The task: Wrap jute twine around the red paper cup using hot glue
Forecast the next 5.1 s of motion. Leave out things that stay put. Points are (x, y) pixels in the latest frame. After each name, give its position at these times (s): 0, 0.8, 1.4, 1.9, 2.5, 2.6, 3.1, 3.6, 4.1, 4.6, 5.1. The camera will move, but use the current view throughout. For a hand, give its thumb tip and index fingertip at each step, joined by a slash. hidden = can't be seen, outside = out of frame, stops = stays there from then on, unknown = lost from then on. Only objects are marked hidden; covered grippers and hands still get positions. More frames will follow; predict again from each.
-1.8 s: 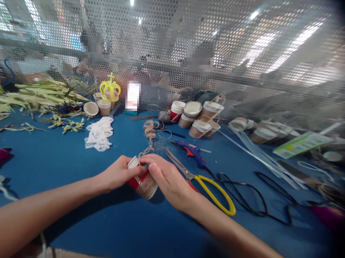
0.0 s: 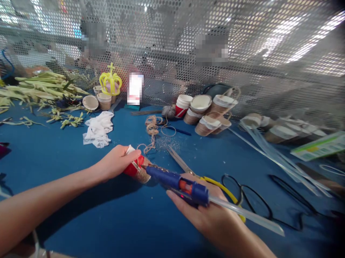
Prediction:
blue hot glue gun: (181, 186) (180, 189) (180, 189) (177, 193) (177, 196) (177, 196) (181, 188) (182, 188) (183, 187) (186, 183) (188, 175)
left hand: (142, 151)/(143, 166) (142, 152)/(140, 167) (142, 152)/(141, 166) (142, 151)/(137, 167) (142, 151)/(137, 167) (142, 151)/(137, 167) (142, 152)/(137, 168) (142, 153)/(140, 168) (142, 156)/(143, 169) (143, 157)/(145, 171) (142, 160)/(138, 175)
right hand: (172, 189)/(175, 194) (172, 190)/(174, 197) (173, 190)/(172, 197) (169, 195)/(174, 202) (168, 199)/(172, 201) (168, 198)/(172, 199) (174, 189)/(171, 197) unknown

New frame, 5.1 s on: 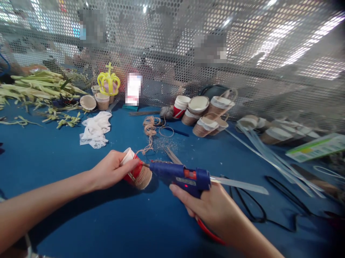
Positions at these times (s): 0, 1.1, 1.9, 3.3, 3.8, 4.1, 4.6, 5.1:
blue hot glue gun: (184, 176) (183, 175) (181, 186) (176, 199) (178, 188) (179, 183) (180, 174) (185, 175)
left hand: (139, 161)/(135, 176) (138, 162)/(130, 177) (138, 156)/(140, 170) (138, 156)/(134, 171) (138, 156)/(139, 171) (139, 160)/(136, 175) (137, 162)/(126, 176) (136, 163)/(128, 177)
right hand: (170, 184)/(171, 186) (169, 182)/(181, 196) (169, 187)/(171, 194) (168, 199)/(172, 209) unknown

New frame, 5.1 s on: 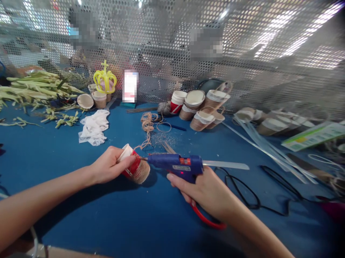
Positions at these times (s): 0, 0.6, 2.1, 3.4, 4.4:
red paper cup partly wrapped in twine: (135, 166) (135, 164) (136, 170) (138, 178) (133, 162)
blue hot glue gun: (180, 165) (203, 140) (194, 143) stops
left hand: (134, 157)/(128, 171) (136, 154)/(128, 167) (139, 156)/(134, 166) (143, 163)/(136, 176) (135, 146)/(135, 156)
right hand: (167, 174)/(183, 192) (189, 148)/(190, 152) (151, 141)/(150, 146) (148, 145)/(151, 154) unknown

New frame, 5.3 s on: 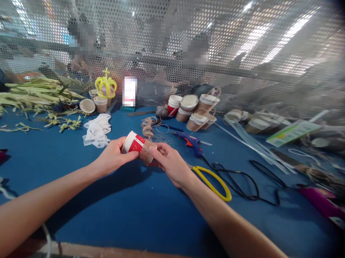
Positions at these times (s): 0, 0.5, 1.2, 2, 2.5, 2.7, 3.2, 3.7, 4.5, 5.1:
red paper cup partly wrapped in twine: (139, 147) (139, 146) (142, 138) (146, 138) (144, 146) (145, 145) (146, 149) (138, 147) (128, 130) (138, 134)
scissors with red and yellow handles: (201, 174) (201, 174) (201, 174) (201, 174) (201, 174) (201, 174) (201, 174) (201, 174) (193, 173) (216, 166)
left hand: (140, 153)/(138, 147) (140, 149)/(137, 142) (142, 156)/(139, 144) (138, 151)/(134, 141) (137, 142)/(138, 147) (141, 146)/(135, 135) (145, 153)/(147, 144) (149, 161)/(154, 152) (133, 137)/(133, 135) (138, 142)/(139, 139)
right hand: (149, 147)/(149, 147) (151, 145)/(146, 147) (153, 145)/(144, 144) (148, 150)/(152, 140) (144, 164)/(151, 142) (143, 163)/(155, 145) (144, 166)/(157, 149) (150, 162)/(151, 154) (205, 189)/(195, 170) (215, 172)/(198, 157)

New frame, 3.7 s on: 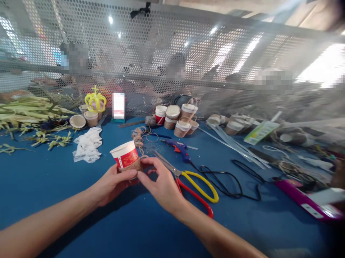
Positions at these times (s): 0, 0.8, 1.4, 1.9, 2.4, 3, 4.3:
red paper cup partly wrapped in twine: (127, 158) (117, 143) (127, 146) (125, 148) (127, 153) stops
scissors with red and yellow handles: (183, 178) (181, 178) (193, 169) (165, 162) (161, 166) (164, 168) (165, 168)
left hand: (138, 171)/(143, 162) (121, 149)/(122, 147) (127, 153)/(128, 150) (126, 151)/(128, 152) (130, 159)/(130, 155) (122, 149)/(131, 155) (125, 152)/(131, 153)
right hand: (139, 172)/(140, 163) (194, 192)/(183, 175) (193, 175)/(181, 162) (158, 175)/(160, 155) (157, 179)/(156, 159) (157, 177)/(156, 162) (157, 177)/(159, 165)

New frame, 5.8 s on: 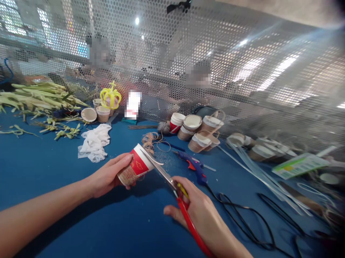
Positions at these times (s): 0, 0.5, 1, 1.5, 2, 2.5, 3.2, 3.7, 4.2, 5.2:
red paper cup partly wrapped in twine: (135, 165) (136, 167) (135, 167) (135, 167) (135, 169) (134, 167) (134, 169) (132, 171) stops
left hand: (133, 156)/(141, 160) (136, 161)/(140, 155) (134, 158)/(140, 158) (137, 163)/(139, 155) (136, 163)/(141, 159) (136, 162)/(138, 153) (137, 164)/(141, 158) (133, 158)/(142, 166) (136, 162)/(140, 157) (136, 165)/(138, 157)
right hand: (162, 204)/(169, 184) (165, 199)/(170, 191) (160, 207)/(169, 185) (162, 202)/(169, 189) (160, 209)/(169, 186) (164, 199)/(169, 192) (163, 202)/(167, 191) (160, 209)/(167, 190) (163, 203)/(167, 193) (162, 203)/(167, 195)

